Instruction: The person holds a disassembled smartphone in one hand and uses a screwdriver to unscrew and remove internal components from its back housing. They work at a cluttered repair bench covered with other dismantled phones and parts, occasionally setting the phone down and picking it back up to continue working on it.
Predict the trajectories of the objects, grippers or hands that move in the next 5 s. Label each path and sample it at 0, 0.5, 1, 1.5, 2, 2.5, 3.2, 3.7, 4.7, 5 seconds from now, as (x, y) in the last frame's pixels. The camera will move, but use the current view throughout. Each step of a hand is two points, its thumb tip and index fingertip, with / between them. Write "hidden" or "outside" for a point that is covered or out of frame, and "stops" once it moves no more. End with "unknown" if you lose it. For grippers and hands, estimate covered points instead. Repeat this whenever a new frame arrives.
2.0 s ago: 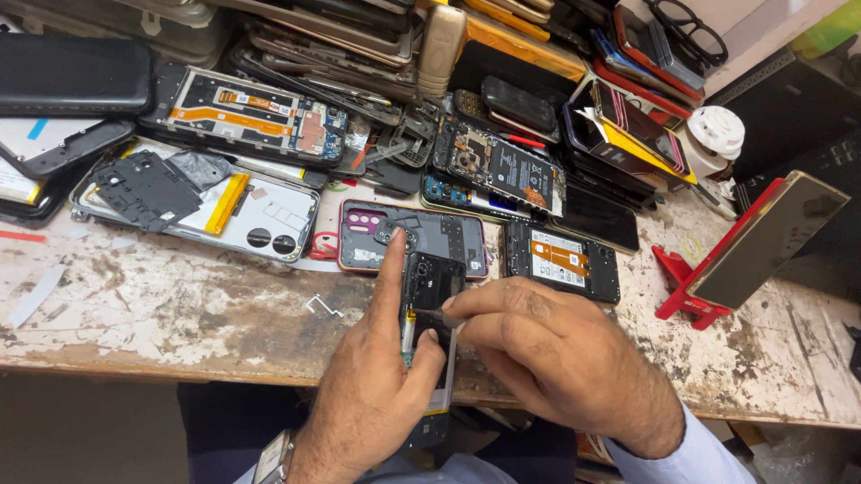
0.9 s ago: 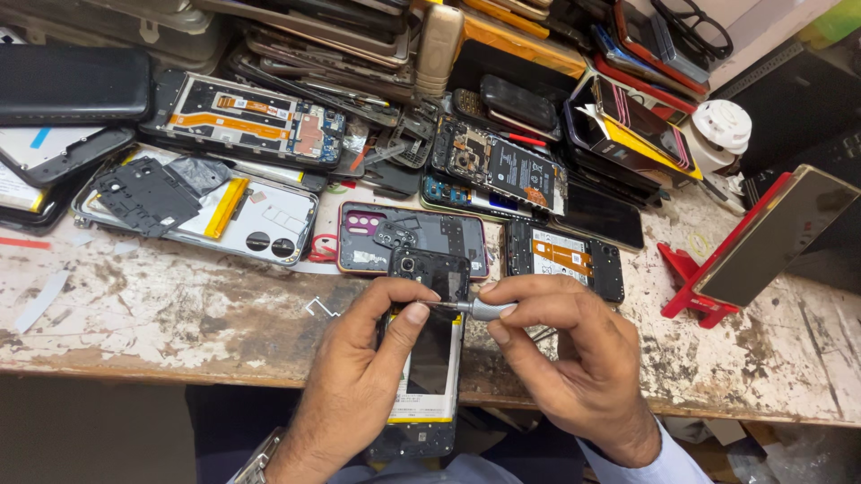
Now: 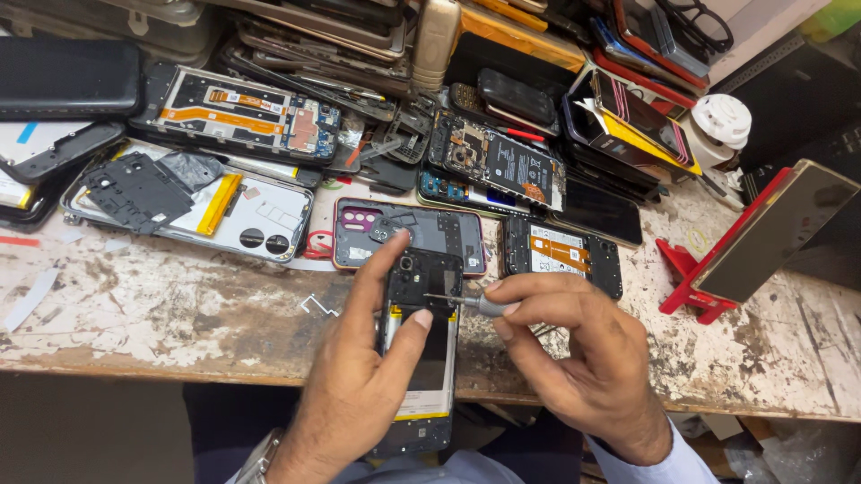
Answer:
silver precision screwdriver: (492, 305) (469, 316) (461, 319) (450, 322) (449, 323) (457, 317) (443, 321) (429, 325) hidden hidden
left hand: (420, 315)/(401, 238) (413, 317)/(381, 228) (415, 319)/(385, 231) (416, 320)/(390, 231) (415, 319)/(392, 236) (415, 318)/(389, 234) (429, 338)/(379, 230) stops
right hand: (497, 328)/(515, 311) (475, 337)/(490, 320) (477, 349)/(480, 331) (474, 368)/(467, 347) (473, 361)/(464, 335) (460, 355)/(460, 305) (455, 360)/(470, 322) (452, 366)/(428, 315) (441, 361)/(421, 322) (450, 357)/(431, 322)

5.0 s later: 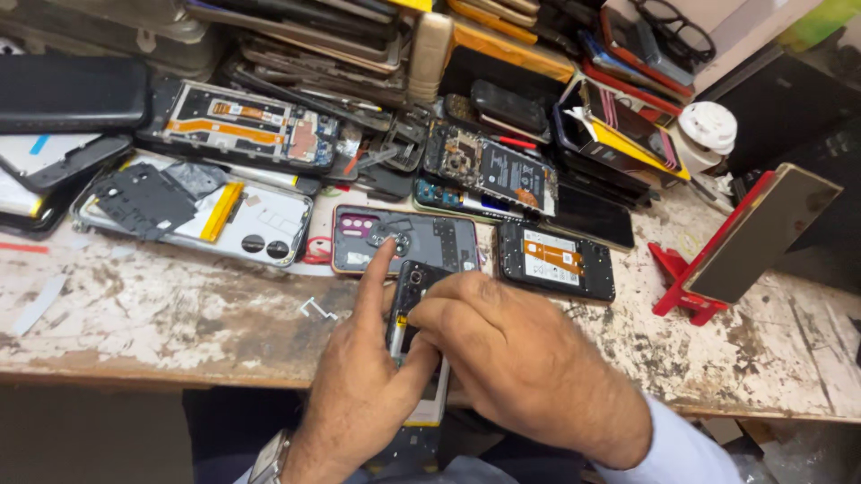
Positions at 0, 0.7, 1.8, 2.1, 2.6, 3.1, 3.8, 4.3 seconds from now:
black smartphone with exposed battery: (414, 356) (437, 297) (370, 295) (370, 291) (393, 277) (400, 286) (401, 285) (402, 277)
silver precision screwdriver: hidden (509, 411) (508, 228) (492, 220) (542, 277) (518, 302) (512, 306) (539, 306)
left hand: (427, 339)/(378, 238) (432, 287)/(385, 208) (376, 305)/(340, 245) (379, 301)/(333, 230) (413, 285)/(406, 250) (429, 299)/(428, 282) (420, 290)/(423, 282) (395, 289)/(407, 240)
right hand: (445, 352)/(427, 317) (485, 376)/(470, 342) (496, 233)/(506, 207) (477, 224)/(485, 200) (531, 289)/(566, 257) (504, 319)/(539, 283) (502, 322)/(538, 288) (526, 322)/(569, 293)

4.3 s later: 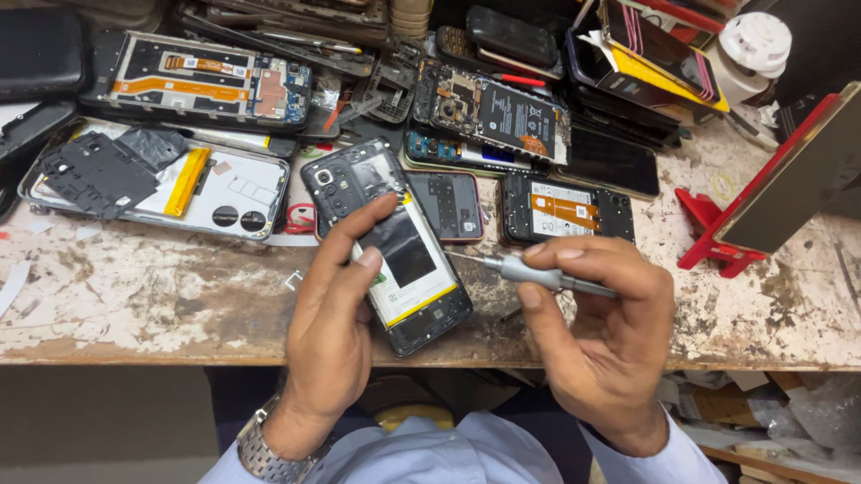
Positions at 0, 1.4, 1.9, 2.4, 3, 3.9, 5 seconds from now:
black smartphone with exposed battery: (386, 247) (384, 242) (385, 242) (384, 243) (384, 243) (362, 246) (380, 252)
silver precision screwdriver: (541, 276) (499, 319) (499, 323) (496, 322) (495, 319) (523, 198) (518, 251)
left hand: (378, 261)/(390, 204) (410, 288)/(390, 200) (413, 289)/(388, 197) (413, 291)/(385, 198) (412, 290)/(385, 198) (383, 285)/(344, 197) (404, 264)/(407, 236)
right hand: (527, 292)/(576, 260) (513, 351)/(520, 333) (507, 352)/(498, 310) (508, 353)/(503, 313) (505, 347)/(497, 297) (510, 203)/(521, 184) (505, 267)/(533, 240)

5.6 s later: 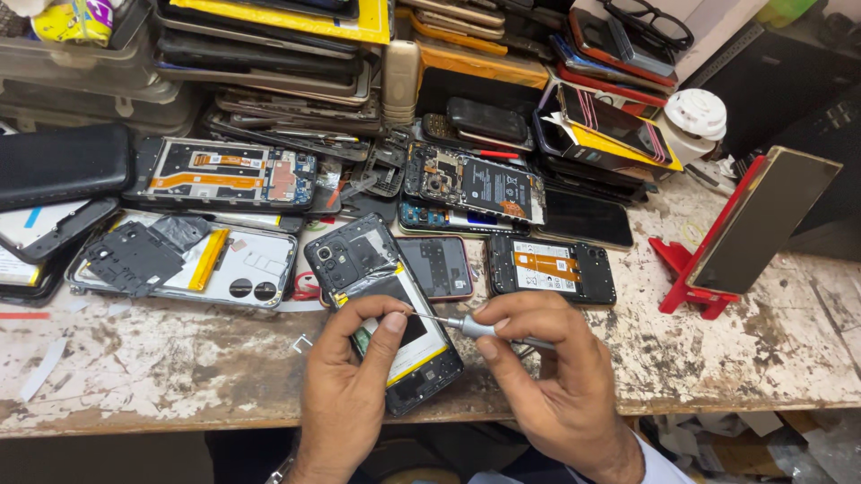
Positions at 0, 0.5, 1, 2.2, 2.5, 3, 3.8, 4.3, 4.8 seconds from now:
silver precision screwdriver: (484, 327) (497, 329) (482, 329) (480, 336) (479, 335) (478, 334) (507, 363) (498, 363) (498, 363)
left hand: (399, 321)/(405, 312) (403, 327)/(409, 320) (404, 326)/(409, 319) (405, 327)/(409, 321) (405, 327)/(409, 320) (405, 326)/(410, 317) (413, 344)/(404, 276) stops
right hand: (484, 347)/(505, 327) (499, 347)/(525, 322) (484, 348)/(508, 328) (479, 357)/(508, 343) (479, 358)/(506, 344) (481, 356)/(508, 343) (511, 385)/(528, 375) (505, 386)/(517, 376) (507, 388)/(518, 376)

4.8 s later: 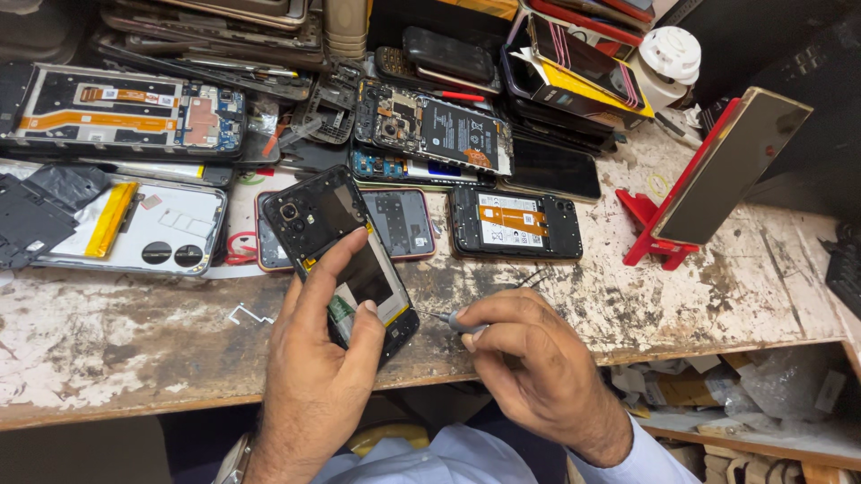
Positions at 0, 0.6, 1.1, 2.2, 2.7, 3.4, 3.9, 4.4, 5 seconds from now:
black smartphone with exposed battery: (340, 269) (340, 269) (340, 269) (341, 269) (341, 270) (342, 271) (342, 270) (128, 292) (203, 367)
silver precision screwdriver: (460, 323) (460, 323) (462, 323) (455, 325) (447, 317) (451, 313) (445, 313) (418, 316) (436, 339)
left hand: (367, 307)/(357, 232) (368, 306)/(356, 232) (368, 306)/(359, 232) (368, 306)/(358, 231) (368, 307)/(356, 231) (367, 306)/(357, 232) (363, 308)/(349, 234) (192, 329)/(87, 242) (196, 364)/(105, 305)
right hand: (470, 347)/(481, 335) (470, 349)/(481, 337) (469, 350)/(480, 338) (459, 349)/(451, 311) (455, 339)/(449, 307) (460, 331)/(453, 300) (459, 336)/(458, 316) (432, 345)/(426, 327) (334, 251)/(331, 213)

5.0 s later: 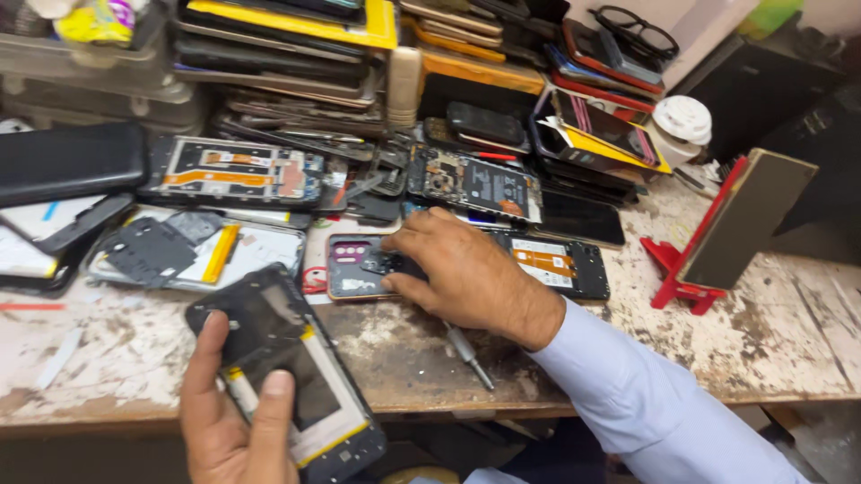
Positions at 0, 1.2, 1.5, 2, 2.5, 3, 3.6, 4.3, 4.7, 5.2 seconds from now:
black smartphone with exposed battery: (287, 376) (438, 362) (442, 367) (441, 365) (441, 364) (445, 368) (444, 370) (442, 373) stops
small black camera cover: (381, 261) (505, 305) (467, 304) (451, 294) (508, 278) (455, 301) (441, 300) (442, 299) (441, 304) (437, 308)
left hand: (282, 373)/(219, 320) (437, 356)/(397, 269) (440, 364)/(410, 274) (440, 364)/(410, 275) (441, 361)/(407, 276) (447, 364)/(429, 286) (445, 365)/(428, 290) (428, 338)/(429, 308) (433, 338)/(433, 315) (435, 342)/(431, 318)
right hand: (393, 284)/(391, 252) (513, 300)/(509, 279) (479, 304)/(475, 279) (471, 294)/(460, 268) (513, 282)/(505, 252) (460, 321)/(453, 297) (453, 302)/(439, 286) (438, 304)/(449, 270) (446, 304)/(449, 283) (449, 302)/(451, 286)

